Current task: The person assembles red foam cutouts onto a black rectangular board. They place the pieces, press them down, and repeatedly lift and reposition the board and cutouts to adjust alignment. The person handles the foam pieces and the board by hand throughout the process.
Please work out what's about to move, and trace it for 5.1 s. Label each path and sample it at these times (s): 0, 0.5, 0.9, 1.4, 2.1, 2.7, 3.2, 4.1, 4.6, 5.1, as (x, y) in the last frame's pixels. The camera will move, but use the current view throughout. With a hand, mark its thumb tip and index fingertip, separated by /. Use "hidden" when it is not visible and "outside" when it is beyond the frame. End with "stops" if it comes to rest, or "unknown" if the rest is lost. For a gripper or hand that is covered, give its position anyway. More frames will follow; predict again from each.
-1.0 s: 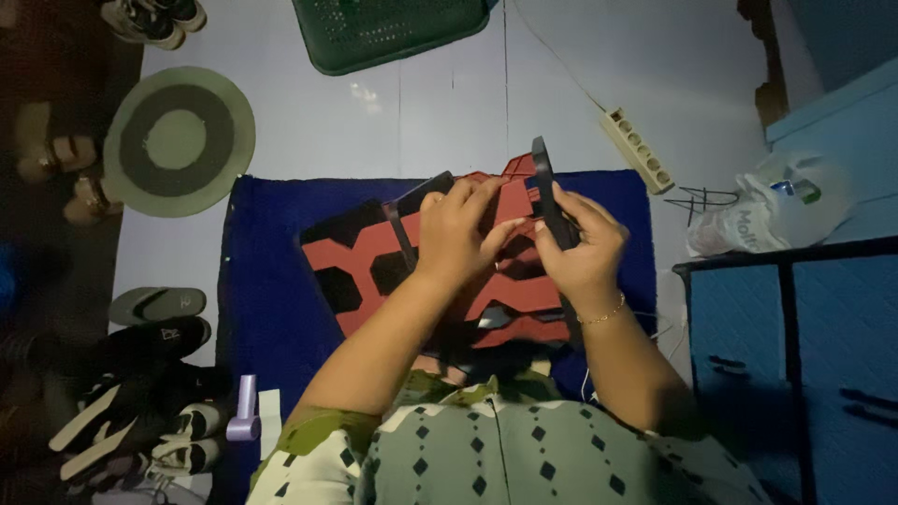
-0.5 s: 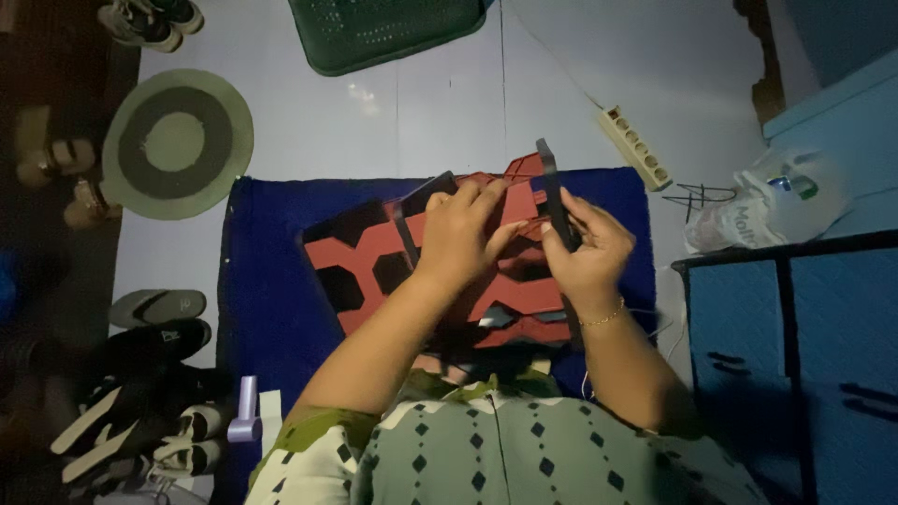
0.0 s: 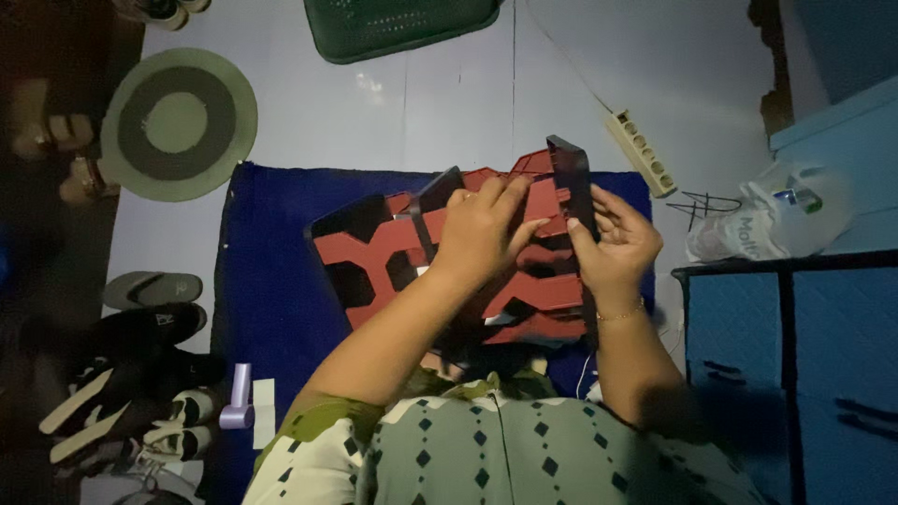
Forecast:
black square shelf rack with red supports: (477, 260) (478, 258) (478, 258) (473, 258) (477, 226) (434, 214) (433, 214) (428, 239) stops
left hand: (540, 227)/(523, 179) (541, 224)/(527, 177) (535, 225)/(525, 175) (520, 228)/(509, 178) (372, 179)/(360, 150) (337, 249)/(345, 219) (343, 248)/(349, 222) (315, 181)/(320, 161) (328, 178)/(341, 168) (361, 229)/(316, 179)
right hand: (574, 218)/(593, 187) (569, 220)/(584, 190) (557, 221)/(577, 187) (559, 216)/(554, 195) (564, 233)/(562, 212) (531, 220)/(523, 204) (528, 227)/(512, 217) (550, 179)/(536, 163) (524, 160)/(506, 163) (476, 263)/(509, 179)

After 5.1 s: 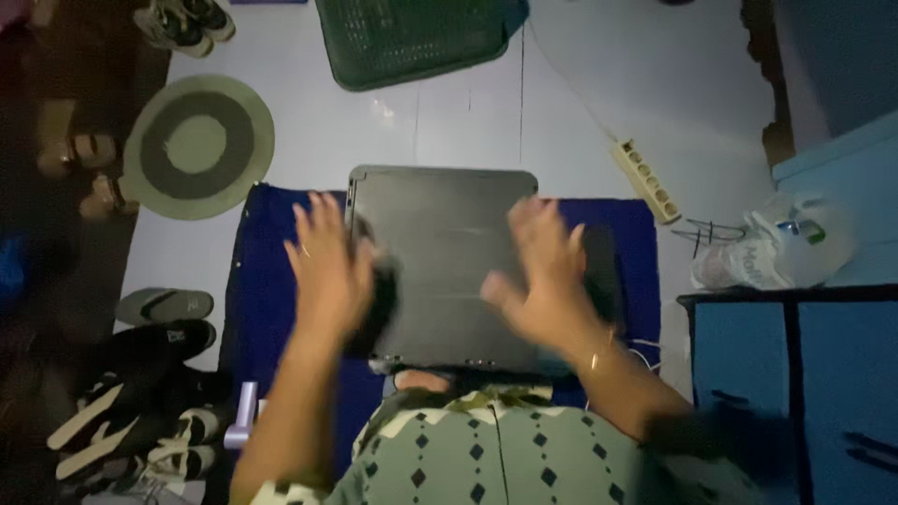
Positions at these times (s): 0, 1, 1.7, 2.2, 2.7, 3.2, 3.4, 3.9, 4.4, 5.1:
black square shelf rack with red supports: (441, 264) (440, 263) (439, 261) (439, 259) (440, 264) (445, 263) (456, 260) (460, 254) stops
red X-shaped cutout piece: hidden hidden hidden (577, 263) (585, 268) (606, 280) (607, 277) (666, 240) (651, 267) (558, 235)
left hand: (376, 254)/(335, 207) (418, 264)/(381, 189) (424, 253)/(391, 186) (426, 252)/(395, 184) (384, 234)/(347, 184) (362, 244)/(368, 252) (371, 243)/(377, 250) (381, 236)/(384, 245) (382, 236)/(381, 239) (498, 286)/(503, 268)
right hand: (486, 290)/(519, 210) (450, 314)/(468, 206) (563, 209)/(575, 185) (553, 285)/(559, 277) (582, 284)/(581, 286) (591, 305)/(609, 301) (592, 298)/(606, 296) (636, 250)/(620, 242) (585, 265)/(568, 245) (537, 276)/(538, 244)

